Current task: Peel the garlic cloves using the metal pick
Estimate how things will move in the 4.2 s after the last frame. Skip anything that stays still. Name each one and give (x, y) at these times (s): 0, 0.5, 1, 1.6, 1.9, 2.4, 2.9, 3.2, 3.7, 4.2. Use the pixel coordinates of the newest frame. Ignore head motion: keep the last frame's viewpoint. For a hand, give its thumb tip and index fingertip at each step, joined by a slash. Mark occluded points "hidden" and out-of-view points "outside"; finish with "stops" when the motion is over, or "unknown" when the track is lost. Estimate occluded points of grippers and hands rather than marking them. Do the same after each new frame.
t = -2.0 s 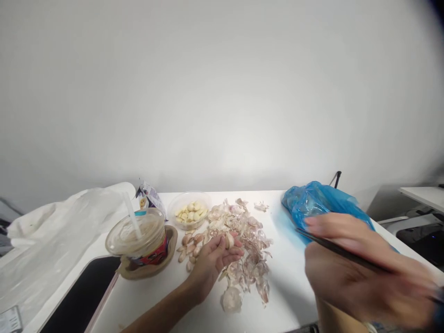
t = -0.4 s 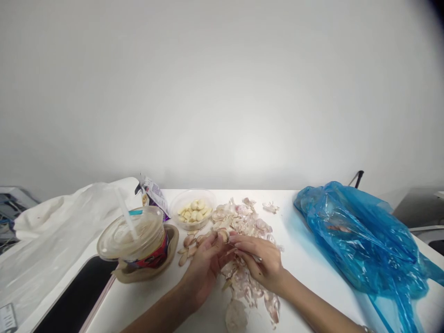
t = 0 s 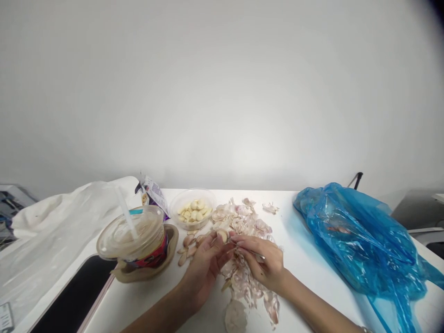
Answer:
metal pick: (249, 252) (249, 254) (249, 258) (250, 255) (251, 254) (249, 256) (245, 258) stops
garlic clove: (223, 237) (221, 236) (222, 237) (226, 240) (227, 240) (226, 242) (229, 245) hidden hidden hidden
left hand: (226, 237)/(229, 234) (224, 235)/(226, 233) (224, 237)/(226, 236) (229, 243)/(226, 243) (228, 242)/(227, 240) (228, 239)/(230, 238) (228, 238)/(235, 239) (228, 241)/(235, 241) (229, 242)/(235, 244) (229, 244)/(234, 247)
right hand: (244, 252)/(237, 246) (243, 256)/(237, 249) (243, 259)/(237, 251) (246, 255)/(238, 248) (246, 253)/(240, 246) (245, 254)/(237, 248) (240, 257)/(233, 252) stops

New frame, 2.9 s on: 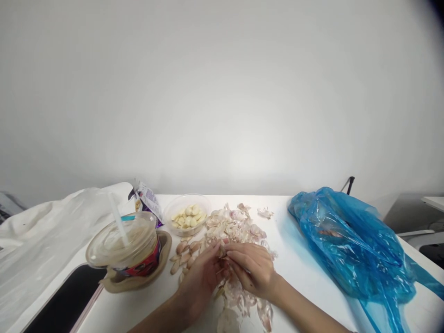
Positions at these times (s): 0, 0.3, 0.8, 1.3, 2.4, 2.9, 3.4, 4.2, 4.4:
left hand: (222, 244)/(228, 245) (222, 247)/(228, 247) (222, 248)/(229, 251) (223, 250)/(228, 253) (223, 250)/(227, 254) (224, 250)/(227, 255) (224, 251)/(228, 257) (227, 254)/(231, 260) (227, 254)/(231, 260)

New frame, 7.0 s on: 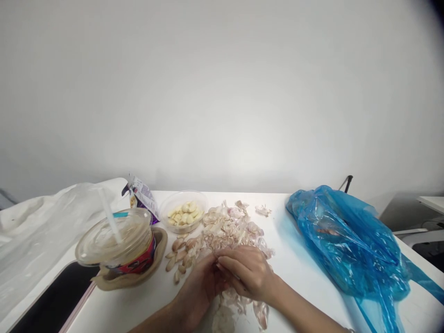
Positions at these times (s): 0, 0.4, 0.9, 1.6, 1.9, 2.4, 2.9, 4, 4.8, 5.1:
metal pick: (229, 272) (229, 273) (232, 272) (237, 262) (238, 260) (238, 262) (238, 261) (236, 265) stops
left hand: (223, 254)/(230, 260) (223, 254)/(229, 258) (221, 253)/(225, 253) (222, 253)/(224, 252) (223, 252)/(227, 245) (224, 253)/(228, 244) (225, 255)/(227, 245) (227, 257)/(230, 249) stops
right hand: (225, 271)/(217, 265) (226, 270)/(218, 265) (226, 271)/(218, 264) (232, 262)/(224, 255) (232, 258)/(226, 253) (231, 260)/(225, 254) (232, 260)/(225, 253) (230, 264)/(222, 257) stops

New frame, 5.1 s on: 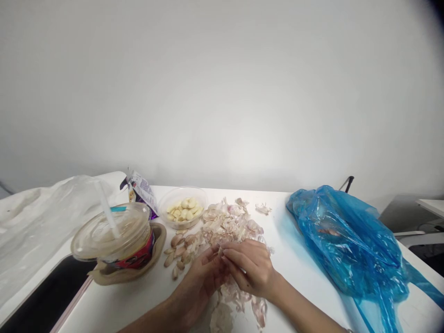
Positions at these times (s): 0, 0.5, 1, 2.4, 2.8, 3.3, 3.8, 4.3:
metal pick: (234, 264) (239, 261) (242, 253) (243, 253) (247, 245) (250, 241) (251, 238) (246, 241)
garlic clove: (220, 251) (222, 251) (224, 251) (226, 254) (225, 255) (222, 247) (219, 244) (218, 242)
left hand: (227, 255)/(232, 248) (226, 254)/(230, 244) (222, 252)/(225, 252) (225, 254)/(225, 251) (228, 256)/(228, 252) (224, 249)/(226, 243) (222, 249)/(223, 233) (219, 241)/(225, 239)
right hand: (228, 263)/(221, 257) (232, 260)/(225, 253) (236, 252)/(232, 247) (237, 251)/(232, 247) (244, 246)/(239, 241) (246, 241)/(242, 235) (247, 240)/(244, 234) (246, 246)/(239, 235)

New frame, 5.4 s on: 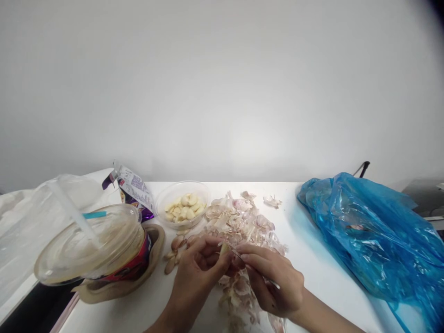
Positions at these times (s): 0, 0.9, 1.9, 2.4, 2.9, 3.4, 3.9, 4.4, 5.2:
metal pick: (258, 272) (259, 253) (258, 238) (259, 237) (257, 258) (256, 256) (258, 248) (258, 252) (263, 239)
garlic clove: (226, 251) (227, 249) (226, 244) (227, 245) (223, 245) (218, 245) (220, 245) (218, 244) (221, 240)
left hand: (235, 252)/(228, 251) (231, 249)/(235, 240) (228, 245)/(232, 238) (226, 245)/(230, 244) (223, 246)/(222, 232) (218, 245)/(217, 236) (218, 247)/(215, 230) (215, 245)/(214, 233) (221, 243)/(220, 224)
right hand: (251, 273)/(244, 259) (255, 256)/(244, 248) (263, 239)/(252, 238) (262, 237)/(252, 240) (254, 262)/(243, 257) (253, 260)/(245, 256) (258, 251)/(248, 247) (256, 253)/(247, 249) (265, 242)/(255, 239)

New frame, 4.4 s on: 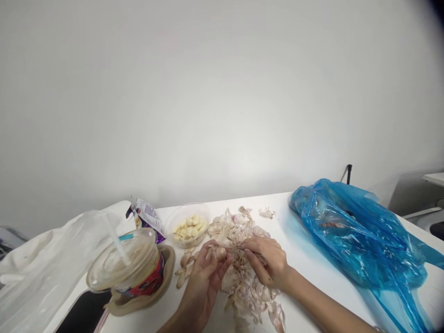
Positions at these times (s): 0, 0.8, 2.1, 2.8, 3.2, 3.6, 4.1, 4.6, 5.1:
metal pick: (250, 253) (252, 242) (248, 245) (249, 244) (249, 247) (248, 253) (251, 241) (250, 243) (248, 244)
left hand: (218, 255)/(217, 244) (222, 251)/(220, 236) (230, 255)/(231, 242) (229, 254)/(231, 245) (228, 253)/(230, 244) (229, 256)/(229, 244) (234, 260)/(235, 250) (234, 258)/(234, 251) (231, 255)/(231, 248)
right hand: (249, 255)/(241, 251) (254, 244)/(246, 242) (251, 245)/(243, 245) (251, 242)/(248, 248) (252, 249)/(243, 248) (247, 253)/(235, 251) (252, 240)/(244, 245) (250, 242)/(243, 248) (249, 244)/(241, 251)

